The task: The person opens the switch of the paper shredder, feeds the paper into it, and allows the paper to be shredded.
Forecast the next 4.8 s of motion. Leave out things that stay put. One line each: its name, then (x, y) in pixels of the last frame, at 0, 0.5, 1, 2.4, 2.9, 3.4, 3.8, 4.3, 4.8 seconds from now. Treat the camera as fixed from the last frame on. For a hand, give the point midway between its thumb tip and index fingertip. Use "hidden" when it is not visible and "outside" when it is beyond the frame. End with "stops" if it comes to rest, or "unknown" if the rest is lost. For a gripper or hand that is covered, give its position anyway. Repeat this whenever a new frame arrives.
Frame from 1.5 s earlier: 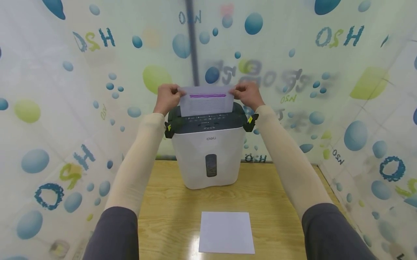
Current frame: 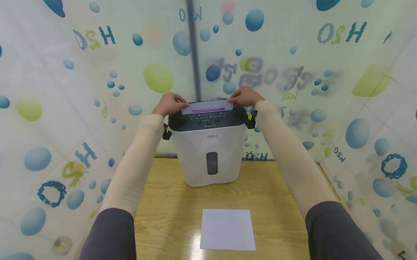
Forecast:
left hand: (183, 103) (181, 99) (175, 104) (173, 162) (184, 183) (203, 197) (213, 210) (218, 230) (219, 235)
right hand: (225, 100) (227, 94) (242, 96) (256, 158) (258, 181) (245, 202) (238, 212) (235, 229) unknown

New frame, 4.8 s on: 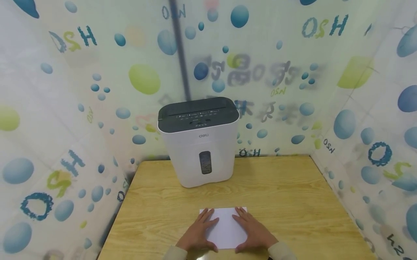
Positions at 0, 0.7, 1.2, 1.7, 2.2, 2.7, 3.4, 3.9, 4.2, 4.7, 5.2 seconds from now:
white paper sheet with blank back: (225, 227) (224, 228) (225, 228) (224, 228) (224, 227) (224, 224) (224, 228) (224, 224) (224, 220) (224, 217) (222, 206)
left hand: (215, 234) (215, 231) (215, 231) (214, 233) (215, 231) (215, 229) (211, 232) (210, 228) (206, 224) (202, 216) (197, 204)

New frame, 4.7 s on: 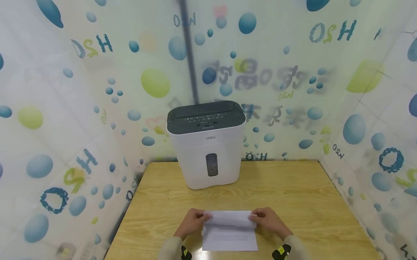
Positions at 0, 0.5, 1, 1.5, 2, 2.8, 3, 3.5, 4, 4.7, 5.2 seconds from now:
white paper sheet with blank back: (229, 219) (227, 208) (227, 202) (224, 189) (223, 173) (218, 148) (217, 143) (213, 126) (211, 113) (207, 99) (205, 98)
left hand: (208, 218) (203, 206) (204, 193) (199, 183) (195, 170) (191, 141) (189, 134) (183, 117) (179, 103) (178, 91) (178, 89)
right hand: (245, 218) (245, 203) (245, 189) (243, 177) (242, 160) (240, 133) (239, 127) (236, 108) (233, 94) (229, 83) (225, 82)

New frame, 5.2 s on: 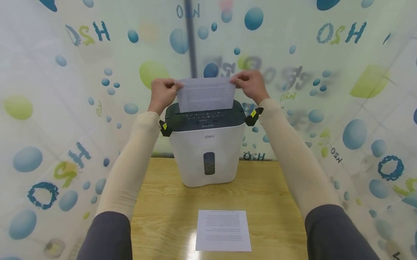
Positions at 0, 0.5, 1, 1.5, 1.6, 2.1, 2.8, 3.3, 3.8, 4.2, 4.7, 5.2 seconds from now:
white paper sheet with blank back: (206, 95) (206, 98) (204, 103) (205, 106) (205, 106) (204, 108) hidden hidden hidden hidden hidden hidden
left hand: (178, 84) (179, 88) (177, 96) (176, 102) (176, 104) (181, 101) (174, 100) (170, 116) (167, 141) (171, 161) (187, 183) (203, 205)
right hand: (228, 79) (227, 85) (225, 90) (224, 95) (224, 96) (223, 97) (234, 96) (246, 113) (255, 140) (252, 158) (243, 182) (234, 203)

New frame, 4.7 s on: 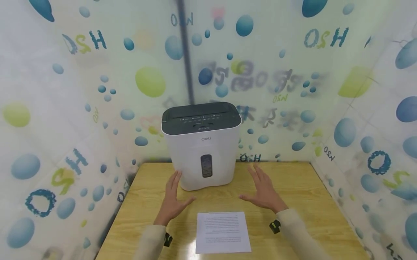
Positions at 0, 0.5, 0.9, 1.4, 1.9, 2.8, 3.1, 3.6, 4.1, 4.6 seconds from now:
white paper sheet with printed text: (222, 232) (222, 232) (222, 232) (222, 232) (223, 230) (224, 229) (224, 225) (223, 216) (220, 200) (218, 184)
left hand: (184, 185) (202, 207) (207, 226) (208, 231) (208, 230) (201, 217) (200, 212) (198, 205) (194, 190) (191, 174)
right hand: (240, 182) (232, 204) (229, 220) (230, 228) (233, 216) (238, 211) (239, 208) (239, 200) (237, 186) (237, 170)

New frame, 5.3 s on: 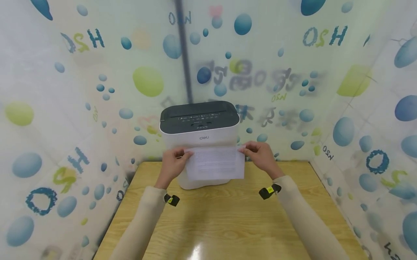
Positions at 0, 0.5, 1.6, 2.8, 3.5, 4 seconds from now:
white paper sheet with printed text: (216, 163) (213, 150) (208, 119) (197, 97) stops
left hand: (187, 156) (185, 141) (178, 108) (170, 86) (171, 87) (171, 89)
right hand: (236, 150) (236, 137) (232, 103) (219, 83) (217, 85) (218, 87)

